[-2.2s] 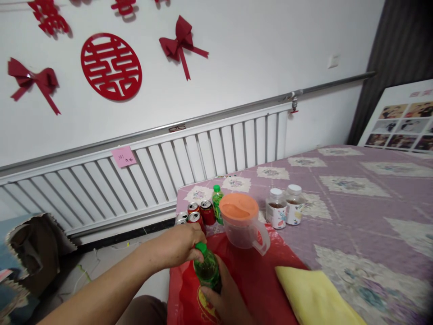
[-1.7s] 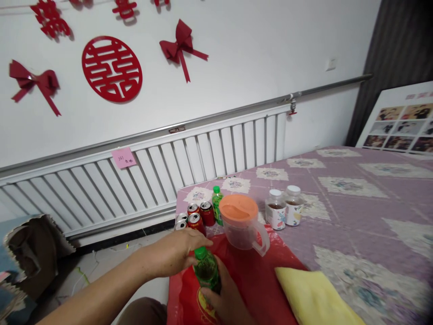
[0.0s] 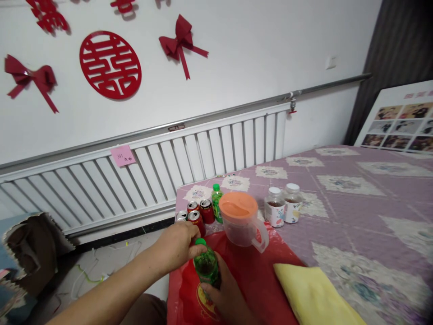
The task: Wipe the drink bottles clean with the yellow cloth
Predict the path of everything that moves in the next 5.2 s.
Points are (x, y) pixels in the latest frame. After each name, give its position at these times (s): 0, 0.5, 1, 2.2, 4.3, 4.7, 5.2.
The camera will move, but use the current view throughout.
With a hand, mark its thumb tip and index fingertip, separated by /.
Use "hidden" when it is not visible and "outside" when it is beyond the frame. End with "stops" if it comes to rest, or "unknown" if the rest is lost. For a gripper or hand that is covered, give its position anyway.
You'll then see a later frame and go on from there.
green plastic drink bottle: (207, 267) (207, 267) (207, 267) (205, 268) hidden (201, 274) (201, 276)
left hand: (204, 248)/(199, 243) (207, 251)/(209, 237) (205, 251)/(203, 251) (207, 285)/(194, 245) unknown
right hand: (204, 286)/(206, 252) (204, 286)/(207, 252) (204, 287)/(207, 252) (205, 288)/(210, 248) (301, 302)/(297, 275) stops

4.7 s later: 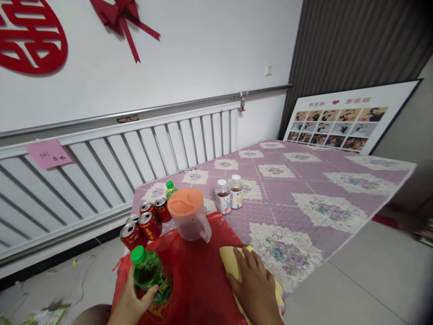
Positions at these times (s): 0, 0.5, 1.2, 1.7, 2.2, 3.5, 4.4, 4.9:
green plastic drink bottle: (150, 275) (151, 278) (152, 275) (153, 272) (156, 270) (156, 267) (152, 265) (149, 265)
yellow cloth: (247, 275) (247, 275) (247, 275) (246, 275) (243, 279) (239, 273) (133, 280) (138, 269)
right hand: (236, 272)/(235, 250) (236, 271)/(234, 250) (237, 272)/(234, 252) (237, 271)/(238, 251) (235, 270)/(237, 249) (243, 269)/(241, 249) (136, 273)/(159, 230) (134, 257)/(154, 233)

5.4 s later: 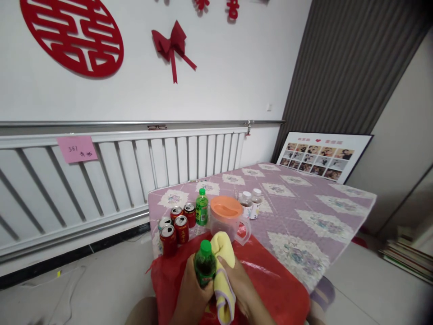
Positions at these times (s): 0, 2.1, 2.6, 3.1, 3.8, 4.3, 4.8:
green plastic drink bottle: (205, 266) (202, 265) (201, 264) (201, 263) (200, 261) (202, 263) (203, 257)
yellow cloth: (224, 273) (221, 282) (206, 271) (221, 273) (213, 279) (221, 287) (216, 275)
right hand: (215, 253)/(215, 247) (221, 262)/(219, 252) (203, 265)/(213, 239) (218, 257)/(218, 249) (212, 269)/(217, 248) (219, 268)/(219, 256) (212, 265)/(218, 248)

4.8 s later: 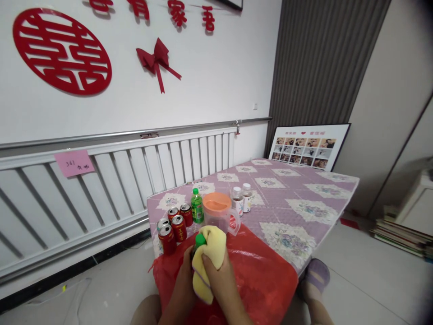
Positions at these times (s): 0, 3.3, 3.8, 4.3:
green plastic drink bottle: (198, 248) hidden hidden (201, 258)
yellow cloth: (208, 262) (203, 272) (186, 279) (225, 282)
right hand: (205, 253)/(210, 239) (206, 282)/(208, 255) (190, 298)/(184, 266) (224, 276)/(225, 259)

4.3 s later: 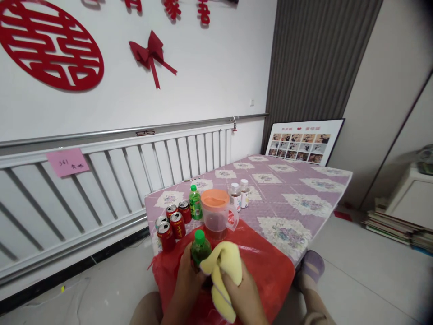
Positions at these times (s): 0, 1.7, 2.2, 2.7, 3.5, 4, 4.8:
green plastic drink bottle: (200, 253) (197, 255) (196, 258) (200, 262) (189, 253) (195, 263) (196, 264)
yellow cloth: (224, 275) (216, 271) (209, 255) (213, 266) (207, 265) (213, 281) (213, 287)
left hand: (209, 263)/(198, 241) (201, 254)/(188, 232) (203, 254)/(203, 234) (200, 257)/(200, 236) (197, 254)/(192, 235) (195, 257)/(194, 236) (194, 257)/(196, 237)
right hand: (224, 269)/(224, 253) (212, 257)/(211, 244) (209, 243)/(209, 231) (210, 254)/(211, 240) (207, 257)/(210, 230) (210, 264)/(207, 253) (211, 272)/(206, 248)

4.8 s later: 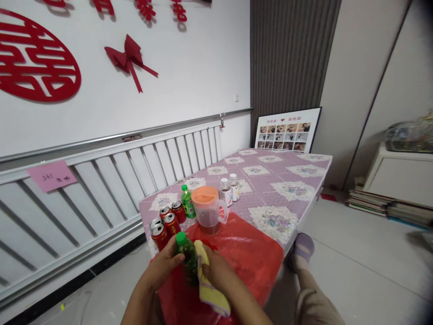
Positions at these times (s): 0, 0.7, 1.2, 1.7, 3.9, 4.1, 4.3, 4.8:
green plastic drink bottle: (189, 259) (187, 258) (188, 258) (189, 259) (183, 257) (181, 255) (185, 258) (186, 258)
yellow cloth: (208, 279) (208, 281) (205, 274) (206, 280) (201, 273) (197, 264) (205, 286) (206, 286)
right hand: (206, 265)/(200, 243) (205, 263)/(204, 242) (203, 259)/(199, 243) (208, 265)/(202, 250) (201, 260)/(197, 238) (198, 257)/(195, 233) (204, 268)/(200, 251) (203, 269)/(201, 252)

